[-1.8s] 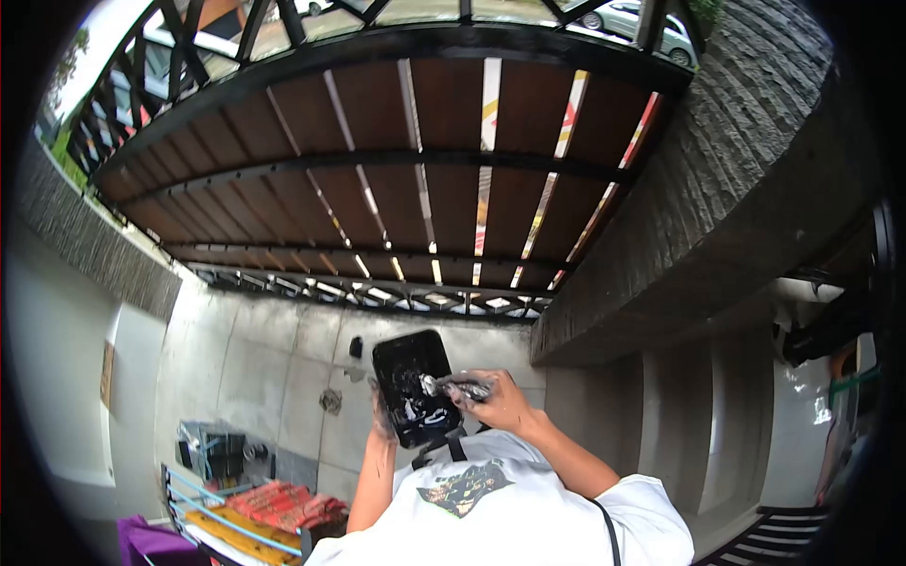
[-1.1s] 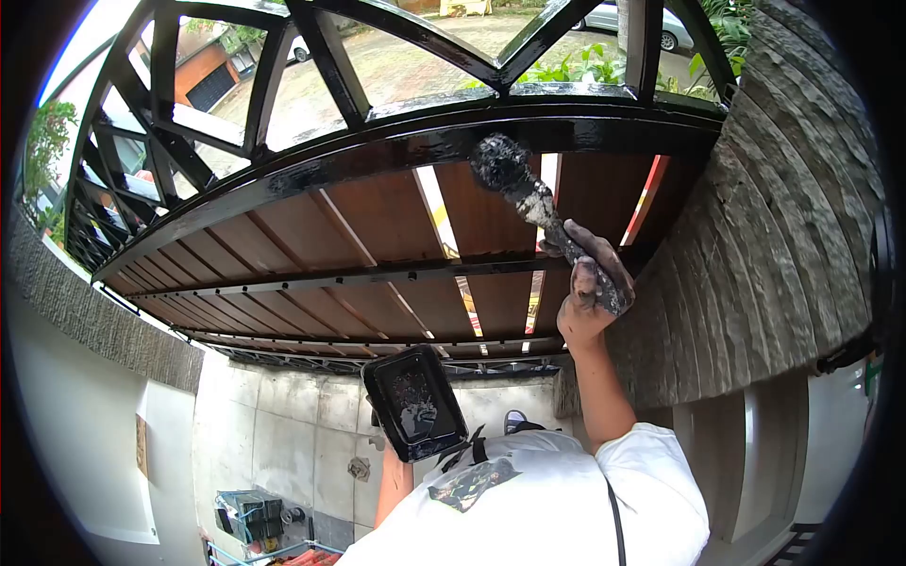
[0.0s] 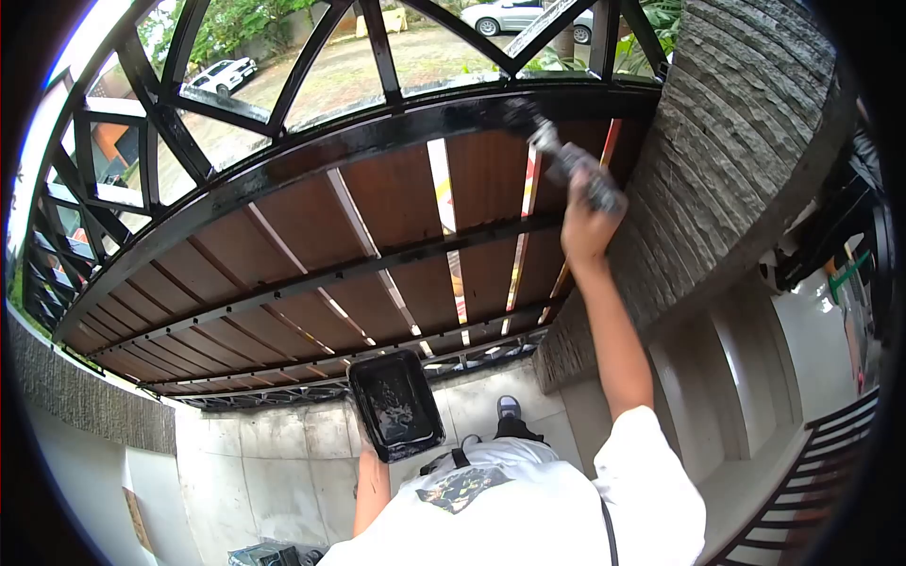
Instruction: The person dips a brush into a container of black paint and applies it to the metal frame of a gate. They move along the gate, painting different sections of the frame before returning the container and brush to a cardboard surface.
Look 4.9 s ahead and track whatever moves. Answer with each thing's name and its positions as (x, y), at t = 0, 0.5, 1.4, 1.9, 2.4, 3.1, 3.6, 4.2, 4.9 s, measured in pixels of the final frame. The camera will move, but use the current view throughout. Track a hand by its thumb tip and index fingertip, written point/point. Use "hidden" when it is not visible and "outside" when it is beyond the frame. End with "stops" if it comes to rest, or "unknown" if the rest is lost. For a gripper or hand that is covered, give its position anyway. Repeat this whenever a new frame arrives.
black plastic paint tray: hidden hidden hidden hidden hidden hidden hidden (446, 380) (474, 419)
paint-stained brush: (562, 156) (503, 156) (554, 131) (470, 151) (615, 144) (583, 147) (516, 275) (520, 335) (546, 335)
right hand: (586, 174)/(577, 160) (548, 171)/(537, 156) (576, 140)/(572, 129) (497, 163)/(494, 145) (612, 153)/(621, 140) (573, 160)/(583, 144) (527, 282)/(531, 280) (528, 332)/(531, 330) (554, 334)/(551, 329)

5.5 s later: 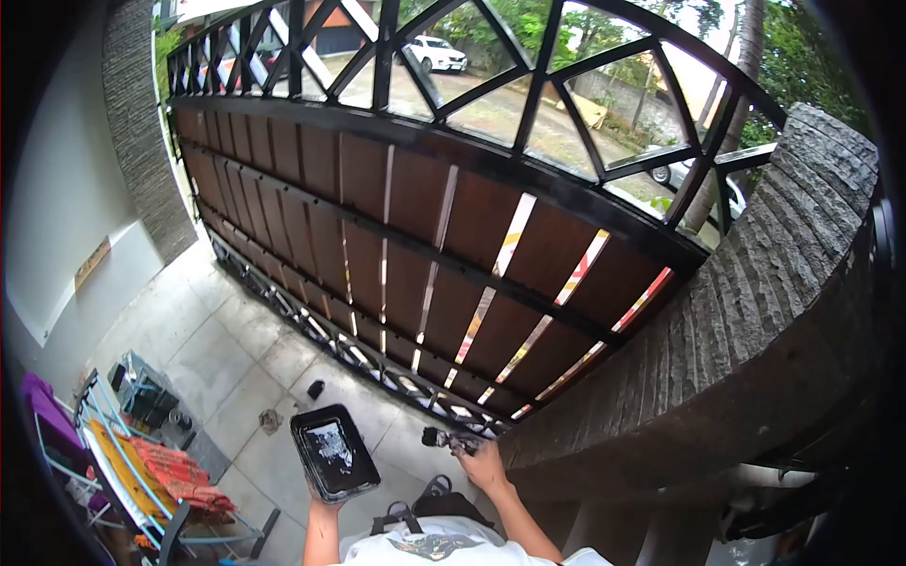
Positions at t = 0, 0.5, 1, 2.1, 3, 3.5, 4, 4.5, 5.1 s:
black plastic paint tray: (334, 451) (320, 467) (334, 470) (334, 473) (424, 396) (421, 390) (365, 433) (351, 464) (381, 455)
paint-stained brush: (453, 441) (430, 453) (457, 478) (446, 453) (504, 379) (508, 376) (469, 413) (457, 461) (478, 435)
left hand: (318, 447)/(340, 432) (305, 463)/(326, 444) (309, 468)/(337, 453) (311, 470)/(343, 448) (398, 393)/(422, 374) (397, 386)/(421, 375) (344, 429)/(372, 410) (322, 460)/(352, 443) (357, 452)/(387, 430)
right hand: (455, 445)/(461, 444) (430, 458)/(432, 452) (458, 482)/(464, 477) (448, 456)/(449, 450) (506, 381)/(509, 375) (509, 385)/(515, 378) (472, 418)/(477, 414) (462, 464)/(464, 461) (483, 441)/(484, 433)

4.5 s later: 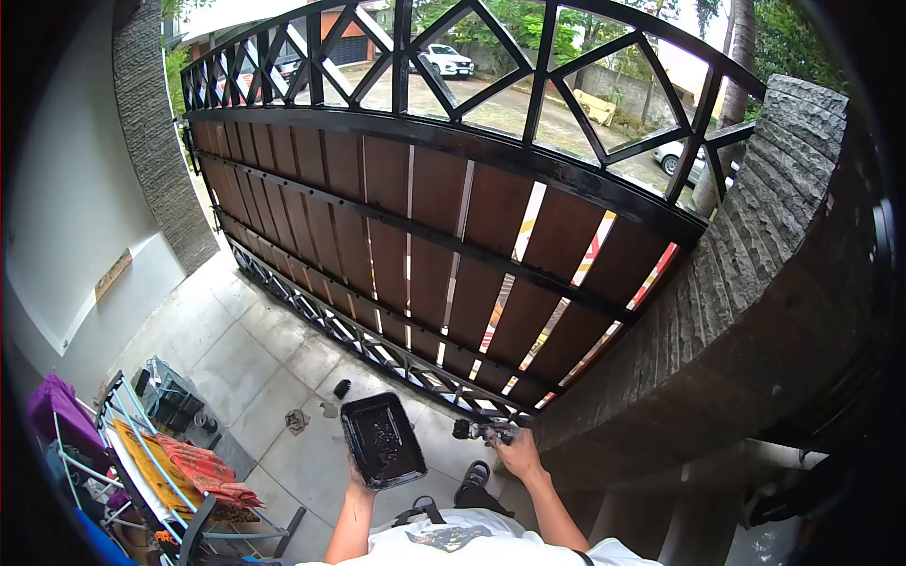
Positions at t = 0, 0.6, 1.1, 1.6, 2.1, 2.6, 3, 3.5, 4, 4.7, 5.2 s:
black plastic paint tray: (382, 440) (413, 426) (470, 402) (477, 409) (442, 419) (394, 455) (385, 457) (379, 454) (400, 421) (432, 347) (451, 338)
paint-stained brush: (484, 432) (504, 405) (553, 403) (551, 405) (536, 421) (495, 457) (481, 457) (481, 459) (505, 429) (519, 341) (530, 338)
left hand: (355, 436)/(384, 420) (390, 423)/(418, 403) (452, 400)/(474, 385) (459, 406)/(480, 392) (420, 420)/(445, 404) (368, 454)/(396, 441) (359, 455)/(385, 443) (354, 454)/(378, 440) (381, 416)/(406, 404) (416, 343)/(433, 333) (435, 334)/(451, 325)
right hand: (490, 434)/(491, 432) (509, 410)/(510, 405) (557, 406)/(558, 402) (557, 407)/(557, 402) (543, 427)/(546, 421) (500, 461)/(501, 459) (486, 463)/(488, 457) (486, 464)/(488, 459) (509, 432)/(511, 429) (525, 342)/(524, 341) (536, 341)/(536, 339)

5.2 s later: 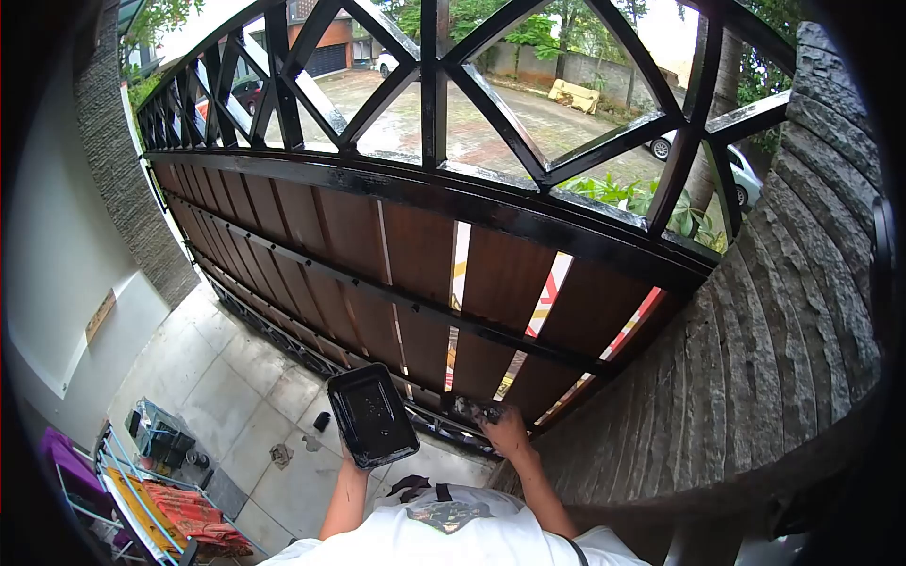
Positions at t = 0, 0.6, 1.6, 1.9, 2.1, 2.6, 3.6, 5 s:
black plastic paint tray: (372, 415) (326, 476) (305, 529) (334, 491) (359, 476) (371, 415) (335, 362) (308, 471)
paint-stained brush: (470, 409) (431, 476) (500, 487) (525, 428) (536, 417) (569, 401) (559, 406) (470, 482)
left hand: (352, 412)/(373, 398) (304, 474)/(327, 458) (289, 524)/(311, 508) (317, 488)/(340, 469) (344, 472)/(364, 453) (362, 408)/(382, 397) (332, 357)/(352, 353) (292, 462)/(321, 452)
right hand: (476, 414)/(478, 408) (435, 483)/(443, 474) (515, 505)/(509, 491) (548, 444)/(540, 434) (554, 434)/(547, 425) (576, 423)/(573, 412) (557, 423)/(559, 412) (469, 481)/(477, 488)

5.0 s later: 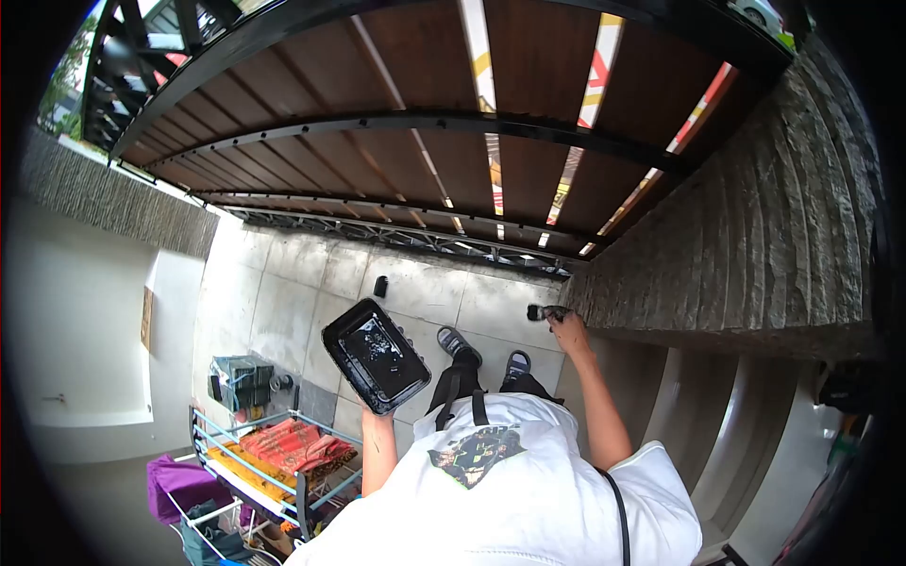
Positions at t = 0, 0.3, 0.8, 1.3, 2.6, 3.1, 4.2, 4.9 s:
black plastic paint tray: (375, 355) (346, 347) (250, 381) (272, 461) (167, 403) hidden (136, 329) (119, 320)
paint-stained brush: (548, 313) (519, 280) (365, 248) (328, 279) (294, 305) (233, 313) (118, 309) (109, 309)
left hand: (354, 353)/(383, 327) (331, 346)/(347, 322) (243, 386)/(248, 363) (264, 469)/(262, 453) (164, 410)/(163, 398) unknown
right hand: (547, 312)/(556, 319) (512, 280)/(515, 272) (367, 265)/(368, 252) (333, 295)/(335, 283) (286, 311)/(290, 300) (226, 313)/(236, 309) (116, 311)/(120, 308) (109, 312)/(110, 306)

